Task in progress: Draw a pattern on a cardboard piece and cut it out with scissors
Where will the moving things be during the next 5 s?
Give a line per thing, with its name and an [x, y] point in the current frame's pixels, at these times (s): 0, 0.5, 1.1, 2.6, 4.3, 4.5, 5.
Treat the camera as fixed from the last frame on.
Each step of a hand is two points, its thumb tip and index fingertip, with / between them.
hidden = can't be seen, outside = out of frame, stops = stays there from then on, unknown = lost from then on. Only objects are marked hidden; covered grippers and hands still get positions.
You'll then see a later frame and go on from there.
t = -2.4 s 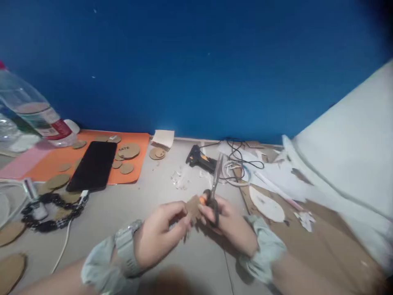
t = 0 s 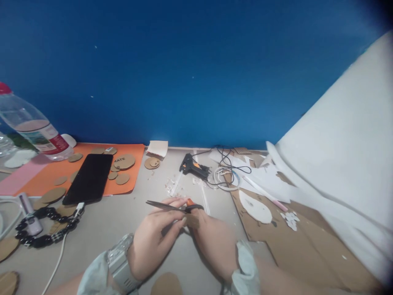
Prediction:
black-handled scissors: [175, 209] [173, 207] [190, 205] [200, 212] [195, 205] stops
small notched cardboard piece: [192, 220] [191, 221] [182, 205] [196, 234] [188, 251] stops
white marker with pink end: [265, 193] [265, 193] [265, 193] [265, 193] [238, 180] [201, 208] [204, 221]
pink marker cap: [282, 206] [282, 206] [282, 206] [282, 206] [217, 200] hidden hidden
left hand: [181, 220]/[191, 218] [181, 218]/[188, 224] [178, 204]/[183, 208] [191, 231]/[192, 242] [170, 211]/[179, 203] [183, 220]/[188, 218] [188, 227]/[190, 231]
right hand: [196, 219]/[187, 212] [193, 222]/[186, 216] [202, 217]/[192, 209] [227, 209]/[208, 203] [235, 176]/[228, 183] [191, 214]/[187, 215] [196, 221]/[188, 225]

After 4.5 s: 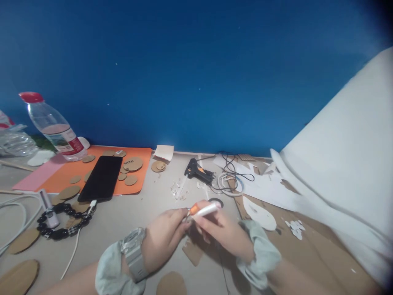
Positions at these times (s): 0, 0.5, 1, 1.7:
white marker with pink end: [205, 211] [208, 223] [205, 212] [199, 215]
left hand: [188, 221]/[192, 220] [193, 228]/[194, 233] [187, 223]/[192, 217] [194, 223]/[196, 223]
right hand: [195, 216]/[192, 217] [201, 222]/[192, 227] [210, 210]/[210, 216] [204, 210]/[199, 216]

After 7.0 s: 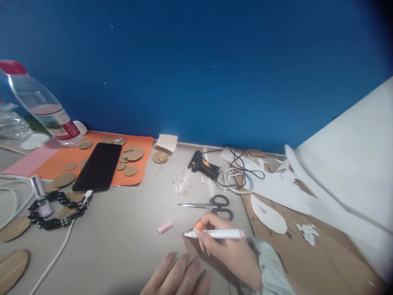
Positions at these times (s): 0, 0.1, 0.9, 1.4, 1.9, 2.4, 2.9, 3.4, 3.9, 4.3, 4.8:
right hand: [197, 230]/[201, 237] [197, 230]/[200, 237] [196, 230]/[200, 237] [197, 232]/[200, 240] [196, 232]/[201, 240] [196, 232]/[203, 241] [198, 234]/[205, 244] [199, 229]/[207, 243] stops

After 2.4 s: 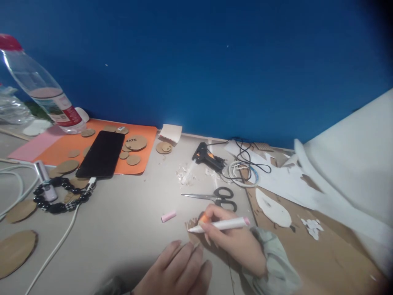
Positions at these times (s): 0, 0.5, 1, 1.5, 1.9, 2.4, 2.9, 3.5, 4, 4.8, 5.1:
right hand: [200, 222]/[207, 231] [202, 224]/[209, 234] [203, 219]/[212, 232] [206, 214]/[214, 231] [203, 216]/[213, 231] stops

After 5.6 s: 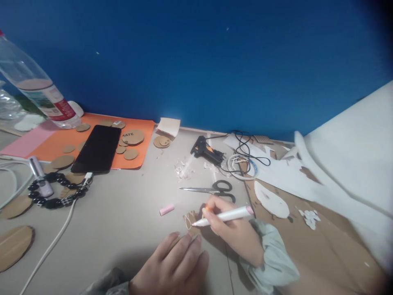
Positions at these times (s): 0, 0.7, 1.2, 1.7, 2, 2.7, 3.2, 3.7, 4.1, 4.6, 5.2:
right hand: [203, 209]/[212, 222] [203, 212]/[210, 223] [204, 209]/[212, 222] [203, 211]/[210, 222] [201, 214]/[208, 224] [202, 212]/[210, 222] [198, 215]/[207, 224] [199, 212]/[208, 221] [209, 199]/[202, 199] [202, 210]/[208, 223] [201, 213]/[208, 224]

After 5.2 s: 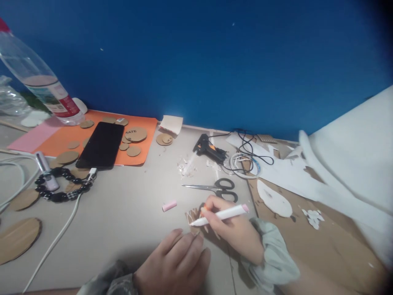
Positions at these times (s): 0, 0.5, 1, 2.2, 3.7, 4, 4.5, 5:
white marker with pink end: [220, 216] [225, 206] [224, 216] [222, 217] [224, 212] stops
right hand: [202, 210]/[210, 221] [211, 196]/[208, 202] [204, 207]/[211, 219] [204, 209]/[212, 220] [203, 206]/[210, 218] [202, 207]/[210, 217] [203, 207]/[211, 218] [201, 207]/[208, 216]

